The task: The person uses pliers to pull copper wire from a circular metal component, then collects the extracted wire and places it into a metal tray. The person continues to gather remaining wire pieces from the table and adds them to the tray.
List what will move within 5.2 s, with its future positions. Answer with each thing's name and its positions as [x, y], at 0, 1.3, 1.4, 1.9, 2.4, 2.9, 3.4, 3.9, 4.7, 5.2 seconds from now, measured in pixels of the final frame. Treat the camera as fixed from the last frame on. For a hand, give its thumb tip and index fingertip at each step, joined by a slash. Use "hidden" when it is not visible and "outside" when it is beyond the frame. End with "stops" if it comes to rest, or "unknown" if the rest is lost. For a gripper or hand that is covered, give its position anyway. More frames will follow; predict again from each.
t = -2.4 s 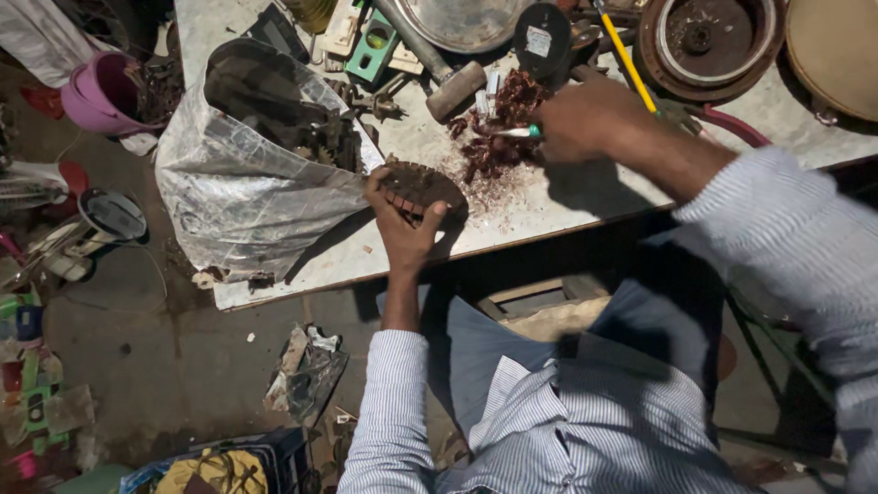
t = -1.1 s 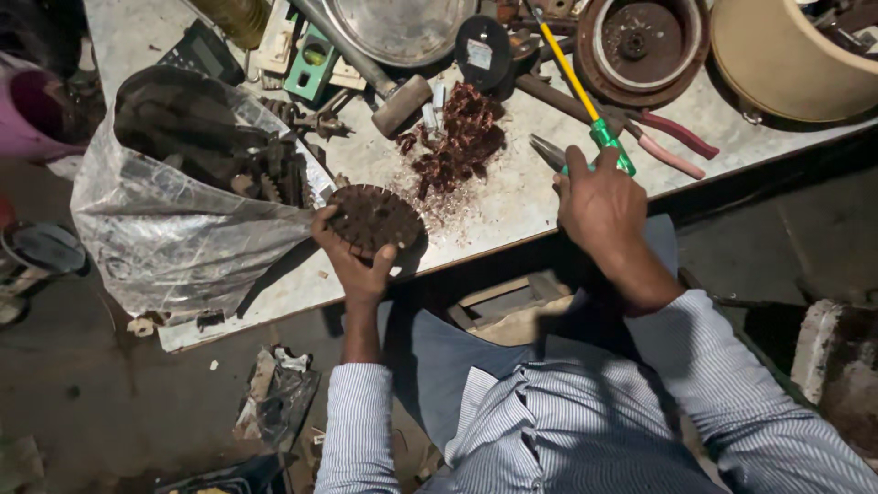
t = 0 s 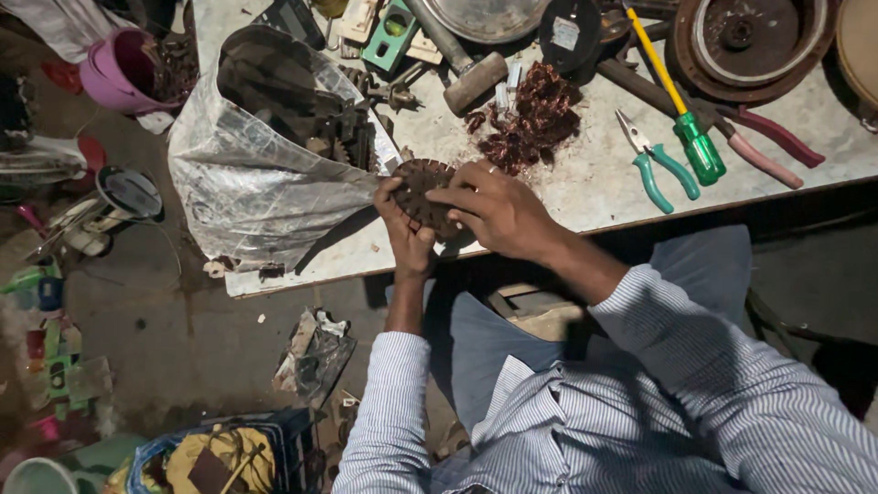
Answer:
left hand: [429, 233]/[394, 178] [429, 222]/[396, 173] [430, 221]/[396, 172] [428, 221]/[396, 173] [428, 221]/[394, 174] [422, 221]/[391, 175] [400, 232]/[380, 181] [379, 239]/[365, 177] [384, 237]/[378, 177] [415, 236]/[380, 178]
right hand: [451, 217]/[434, 197] [452, 189]/[452, 187] [452, 187]/[451, 184] [467, 201]/[460, 181] [448, 208]/[451, 203] [497, 135]/[498, 140] [536, 100]/[516, 82] [556, 80]/[558, 36] [604, 165]/[623, 124] [611, 172]/[627, 130]

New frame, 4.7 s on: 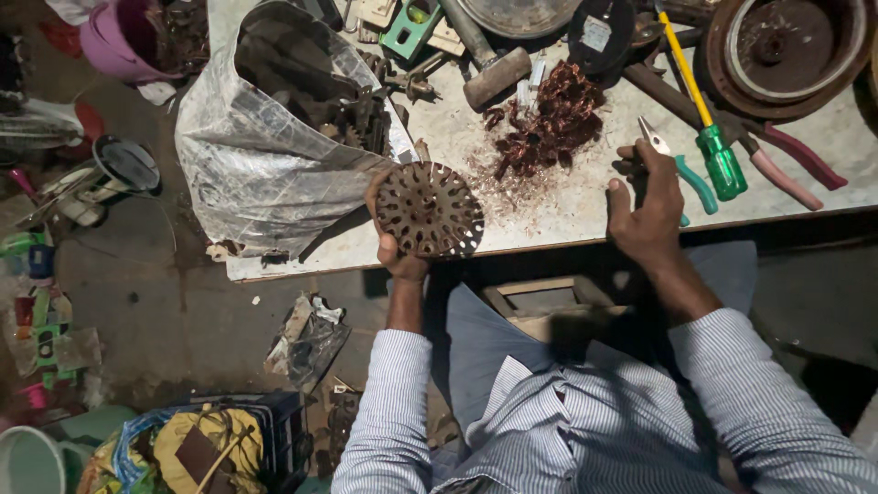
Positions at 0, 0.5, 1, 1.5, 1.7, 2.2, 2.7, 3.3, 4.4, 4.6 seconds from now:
rusty slotted stator disc with shaft: [428, 210] [434, 209] [440, 193] [440, 189] [455, 161] [462, 51] outside outside [758, 14] [780, 1]
left hand: [387, 236]/[384, 173] [419, 238]/[386, 173] [379, 226]/[441, 197] [382, 219]/[442, 198] [405, 178]/[458, 177] [516, 92]/[416, 10] outside outside [810, 52]/[815, 27] [808, 59]/[834, 28]
right hand: [616, 179]/[640, 140] [622, 187]/[644, 147] [623, 186]/[648, 145] [616, 189]/[644, 148] [614, 192]/[640, 151] [607, 198]/[627, 166] [608, 197]/[625, 168] [611, 191]/[628, 164] [564, 232]/[579, 183] [571, 222]/[580, 190]

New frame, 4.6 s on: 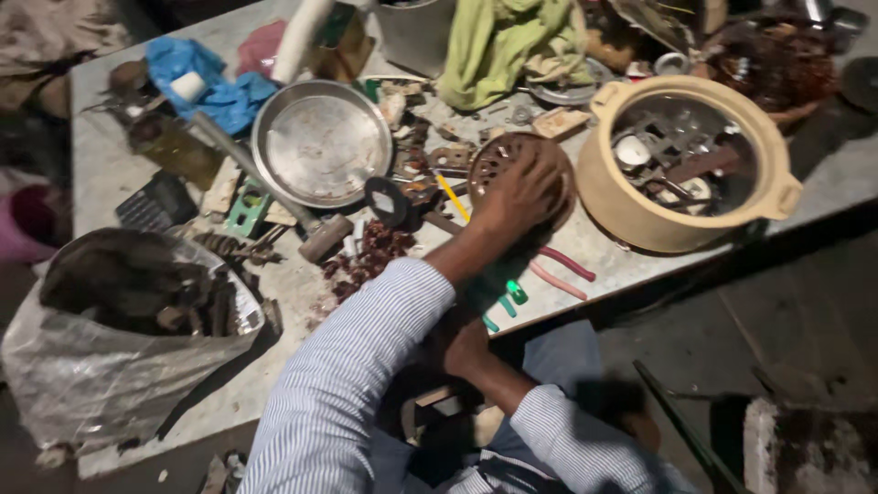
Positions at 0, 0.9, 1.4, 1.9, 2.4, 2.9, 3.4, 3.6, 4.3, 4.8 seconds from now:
rusty slotted stator disc with shaft: [508, 170] [510, 190] stops
bundle of copper wire: [368, 255] [368, 255] [368, 255] [368, 255] [368, 255] [355, 267] [358, 261] [362, 258] [387, 231] [394, 232]
round steel tray: [321, 144] [321, 144] [285, 118] [279, 356] [334, 464] [351, 444] [365, 442] [365, 446] [350, 424] [345, 401]
left hand: [533, 207]/[542, 185] [279, 158]/[253, 153] [223, 120]/[210, 119] [212, 418]/[223, 393] outside/[281, 492] outside/[298, 474] outside/[308, 468] outside/[306, 470] [293, 485]/[291, 448] [289, 452]/[294, 423]
right hand: [423, 340]/[425, 311] [408, 327]/[409, 305] [408, 325]/[408, 304] [410, 329]/[411, 305] [361, 307]/[353, 247] [339, 314]/[342, 259] [350, 299]/[347, 261] [360, 292]/[349, 260] [375, 248]/[375, 219] [395, 227]/[380, 214]

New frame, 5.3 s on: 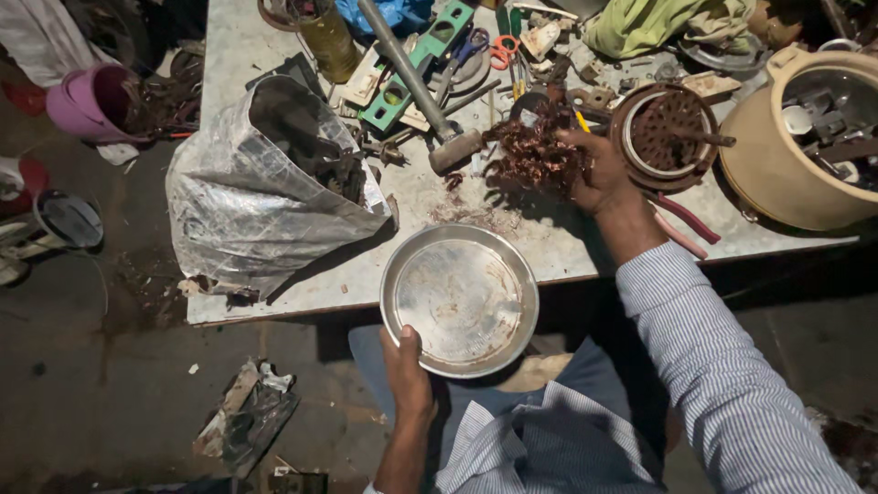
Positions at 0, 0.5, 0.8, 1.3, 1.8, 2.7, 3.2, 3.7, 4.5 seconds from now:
bundle of copper wire: [536, 154] [529, 174] [467, 259] [435, 292] [381, 340] [384, 338] [402, 320] stops
round steel tray: [460, 301] [461, 289] [465, 283] [440, 297] [389, 343] [391, 344] [409, 323] stops
small copper wire scrap: hidden hidden [504, 162] [504, 162] [504, 162] hidden hidden [475, 232] [429, 294]
left hand: [405, 328]/[404, 311] [410, 321]/[410, 310] [418, 321]/[411, 301] [386, 337]/[388, 315] [337, 388]/[352, 375] [342, 388]/[350, 376] [358, 364]/[363, 348] stops
right hand: [564, 134]/[543, 130] [561, 156]/[532, 143] [484, 279]/[462, 249] [484, 313]/[454, 266] [577, 198]/[575, 184] [505, 172]/[505, 165] [524, 160]/[523, 154] [490, 215]/[481, 209] [468, 210]/[459, 199]

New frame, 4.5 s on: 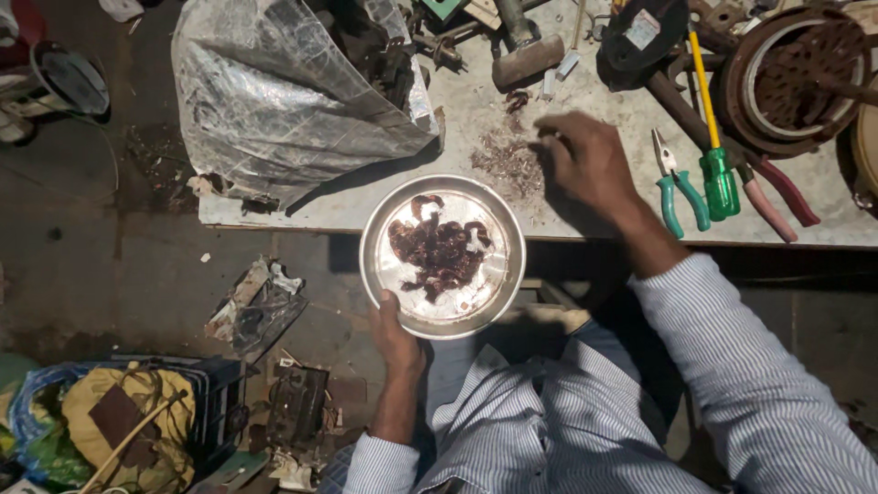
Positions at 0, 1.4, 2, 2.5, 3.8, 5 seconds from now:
small copper wire scrap: [516, 100] hidden [482, 214] stops
right hand: [545, 140]/[536, 123] [501, 227]/[493, 210] [586, 115]/[585, 95] [572, 118]/[567, 105] [565, 138]/[554, 124] [577, 188]/[575, 162]

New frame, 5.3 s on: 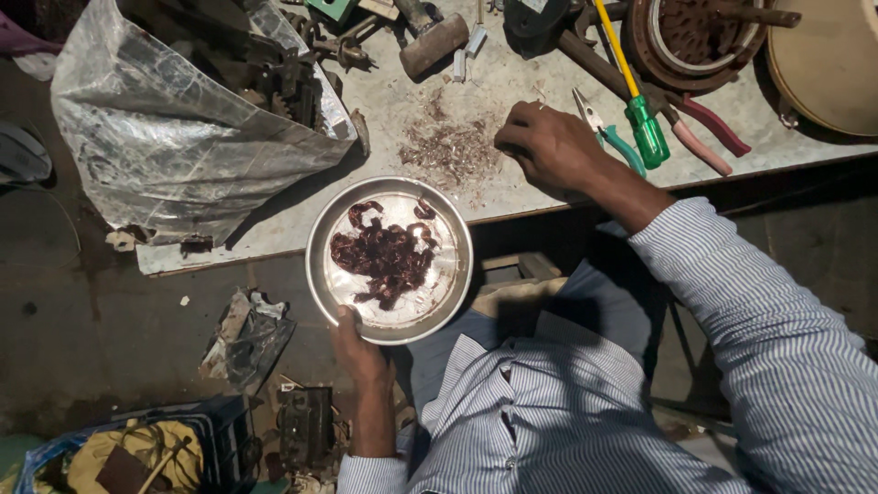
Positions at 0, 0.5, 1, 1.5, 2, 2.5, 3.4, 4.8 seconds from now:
right hand: [505, 155]/[499, 145] [510, 143]/[507, 139] [522, 103]/[521, 92] [420, 218]/[402, 205] [523, 138]/[503, 122] [554, 140]/[553, 120] [435, 118]/[416, 103] [518, 95]/[509, 75]

